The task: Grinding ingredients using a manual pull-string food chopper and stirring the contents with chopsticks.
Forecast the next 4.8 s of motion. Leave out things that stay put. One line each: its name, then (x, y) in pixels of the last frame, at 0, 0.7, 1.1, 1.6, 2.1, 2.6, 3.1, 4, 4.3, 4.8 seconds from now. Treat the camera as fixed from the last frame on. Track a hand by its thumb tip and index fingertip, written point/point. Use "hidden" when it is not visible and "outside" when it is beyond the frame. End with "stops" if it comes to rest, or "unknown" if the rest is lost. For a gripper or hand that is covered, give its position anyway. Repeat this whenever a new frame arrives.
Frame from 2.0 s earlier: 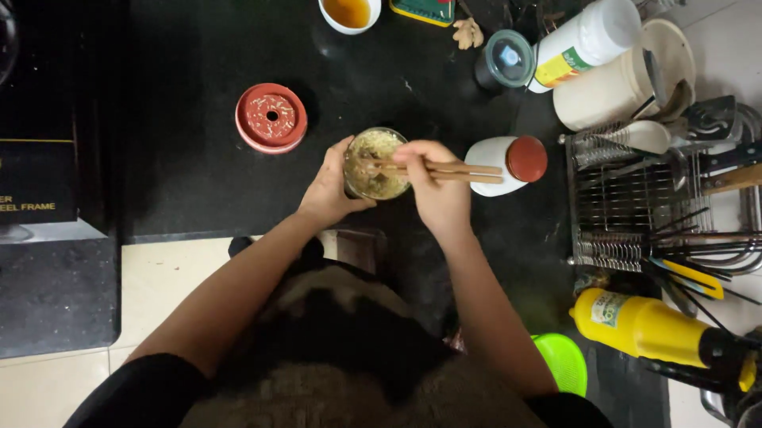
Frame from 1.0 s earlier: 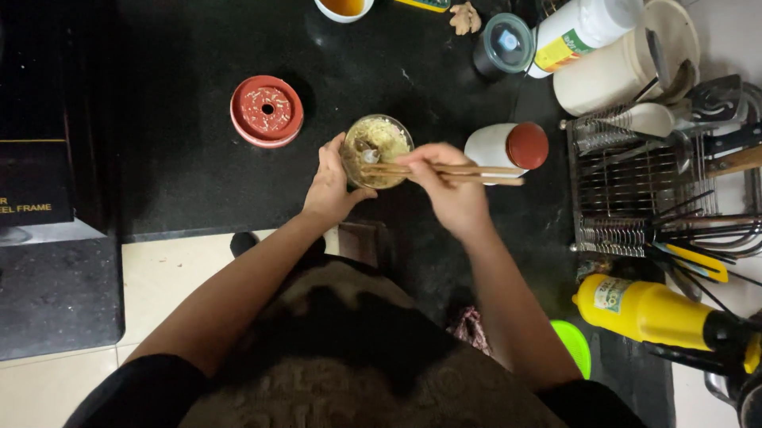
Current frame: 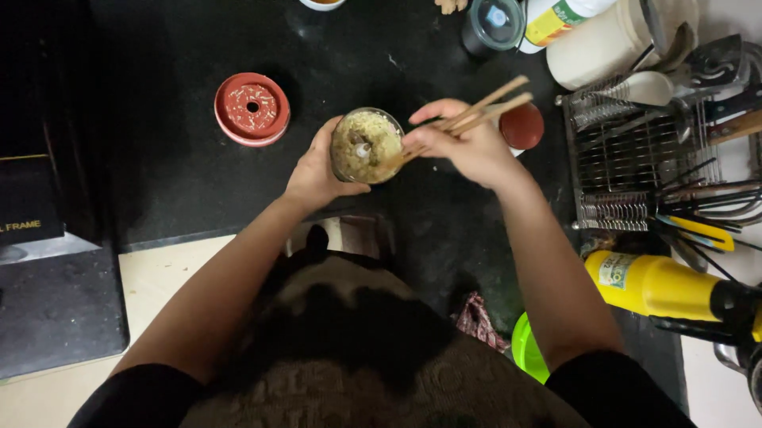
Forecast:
pair of wooden chopsticks: (460, 124) (452, 105) (418, 112) (420, 100) (410, 120) (421, 102) (449, 140) (443, 165) (430, 155) (437, 134)
left hand: (364, 190)/(338, 116) (375, 187)/(337, 101) (379, 197)/(347, 89) (379, 188)/(353, 91) (374, 191)/(369, 87) (372, 188)/(363, 86) (383, 187)/(353, 93) (383, 191)/(349, 97) (384, 190)/(338, 91) (385, 183)/(329, 102)
right hand: (420, 132)/(416, 123) (409, 126)/(403, 119) (389, 134)/(383, 130) (388, 120)/(381, 111) (384, 146)/(379, 142) (389, 115)/(378, 105) (419, 127)/(412, 121) (404, 150)/(396, 145) (393, 142)/(386, 137) (398, 124)/(391, 119)

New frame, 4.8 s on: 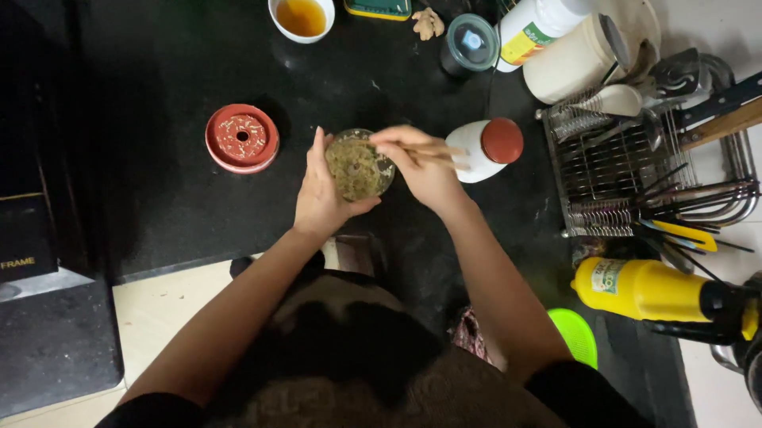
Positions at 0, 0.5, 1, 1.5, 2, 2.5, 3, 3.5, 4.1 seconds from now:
pair of wooden chopsticks: (423, 152) (432, 155) (457, 180) (462, 192) (463, 193) (515, 178) (422, 175) (395, 187) (398, 184)
round red chopper lid: (242, 138) (242, 138) (242, 138) (242, 138) (232, 141) (335, 111) (351, 159) (360, 156) (371, 176)
left hand: (376, 202)/(315, 129) (367, 203)/(306, 129) (373, 205)/(313, 132) (217, 149)/(183, 134) (196, 153)/(186, 156) (306, 162)/(299, 136) (323, 208)/(344, 189) (377, 182)/(376, 131) (365, 178)/(375, 136)
right hand: (384, 144)/(376, 140) (397, 146)/(389, 140) (436, 164)/(430, 153) (442, 175)/(438, 163) (452, 177)/(446, 166) (519, 154)/(519, 137) (408, 170)/(408, 156) (371, 153)/(363, 149) (371, 167)/(422, 144)

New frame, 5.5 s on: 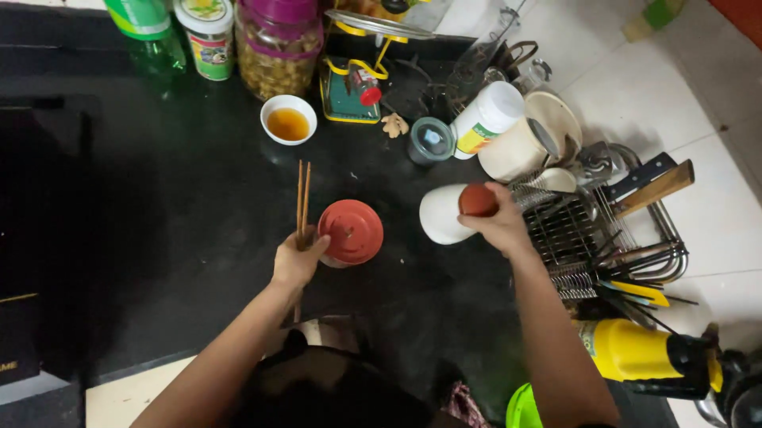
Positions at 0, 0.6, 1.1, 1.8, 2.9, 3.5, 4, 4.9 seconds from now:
pair of wooden chopsticks: (301, 238) (311, 231) (307, 226) (313, 238) (312, 234) (317, 227) (312, 228) (281, 228)
clear chopper bowl: (343, 248) (339, 240) (325, 244) (322, 241) (326, 232) (323, 233) (311, 242) (274, 292)
round red chopper lid: (350, 231) (350, 231) (350, 231) (350, 231) (350, 231) (350, 231) (350, 231) (328, 234)
white chopper motor head with red top: (457, 212) (365, 197) (357, 212) (370, 213) (373, 93) (381, 211) (362, 201) (373, 184)
left hand: (327, 236)/(315, 230) (333, 219)/(327, 220) (328, 215)/(323, 218) (332, 226)/(333, 233) (331, 225)/(332, 234) (336, 217)/(337, 226) (331, 220)/(330, 222) (306, 223)/(299, 216)
right hand: (461, 218)/(486, 186) (368, 215)/(392, 157) (357, 222)/(387, 174) (373, 225)/(404, 181) (387, 128)/(392, 64) (393, 230)/(400, 169) (374, 219)/(381, 160) (387, 206)/(380, 144)

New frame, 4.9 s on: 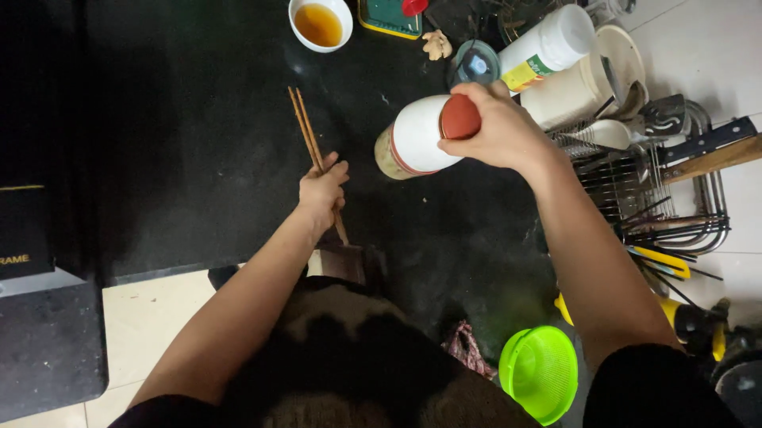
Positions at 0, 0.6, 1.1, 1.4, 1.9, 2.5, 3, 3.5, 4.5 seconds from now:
pair of wooden chopsticks: (318, 164) (265, 148) (246, 143) (246, 141) (244, 143) (243, 141) (244, 139) (239, 148) (231, 149)
clear chopper bowl: (398, 156) (438, 142) stops
round red chopper lid: (407, 150) (445, 138) stops
white chopper motor head with red top: (435, 131) (442, 134) (463, 127) (463, 122) (464, 117) (462, 111) (468, 115) (461, 123) (448, 113)
left hand: (345, 164)/(337, 158) (295, 154)/(286, 144) (267, 168)/(221, 126) (268, 165)/(221, 127) (267, 164)/(221, 124) (267, 161)/(221, 121) (269, 160)/(223, 118) (264, 166)/(218, 124) (257, 166)/(209, 128)
right hand: (446, 153)/(454, 90) (456, 142)/(444, 92) (457, 72)/(456, 86) (461, 68)/(457, 81) (460, 61)/(456, 76) (455, 60)/(453, 72) (462, 63)/(459, 75) (456, 71)/(453, 83) (438, 60)/(441, 62)

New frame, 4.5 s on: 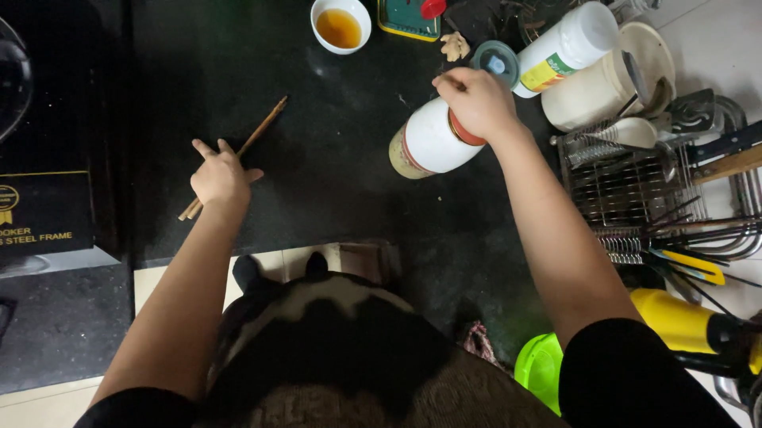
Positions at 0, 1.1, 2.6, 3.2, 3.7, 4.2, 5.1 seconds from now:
pair of wooden chopsticks: (235, 158) (224, 156) (219, 162) (225, 165) (227, 158) (231, 158) (237, 155)
right hand: (435, 81)/(439, 84) (430, 71)/(435, 73) (425, 72)/(429, 72) (440, 64)/(443, 63) (430, 71)/(441, 87) (432, 74)/(443, 86) (439, 78)/(447, 88)

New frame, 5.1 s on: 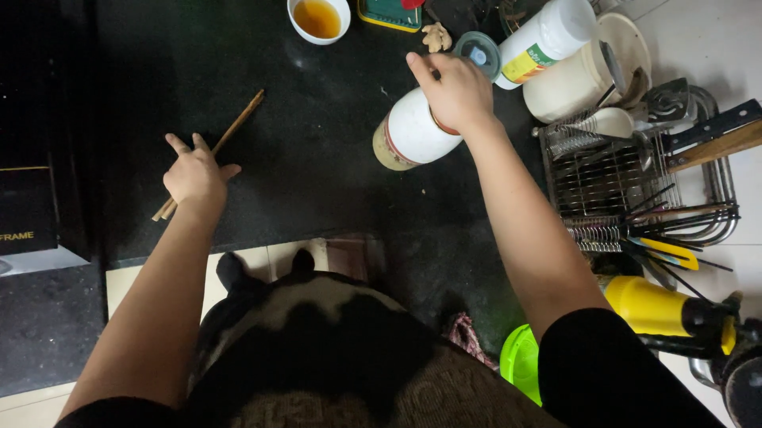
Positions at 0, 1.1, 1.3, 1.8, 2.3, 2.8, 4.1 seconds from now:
pair of wooden chopsticks: (210, 155) (199, 161) (197, 162) (190, 160) (198, 160) (241, 146) (243, 221)
clear chopper bowl: (394, 146) (394, 146) (394, 146) (394, 146) (394, 146) (355, 156) (349, 163)
round red chopper lid: (399, 141) (399, 141) (399, 141) (399, 141) (399, 141) (362, 137) (419, 133)
white chopper motor head with red top: (425, 124) (447, 102) (456, 99) (497, 129) stops
left hand: (236, 170)/(190, 130) (225, 177)/(178, 137) (226, 177)/(177, 137) (222, 175)/(173, 135) (226, 175)/(180, 138) (257, 167)/(264, 168) (256, 208)/(278, 206)
right hand: (412, 59)/(422, 69) (416, 122)/(453, 56) (424, 114)/(458, 55) (475, 145)/(503, 96) (419, 146)/(448, 90) (342, 178)/(363, 106) (453, 112)/(400, 112)

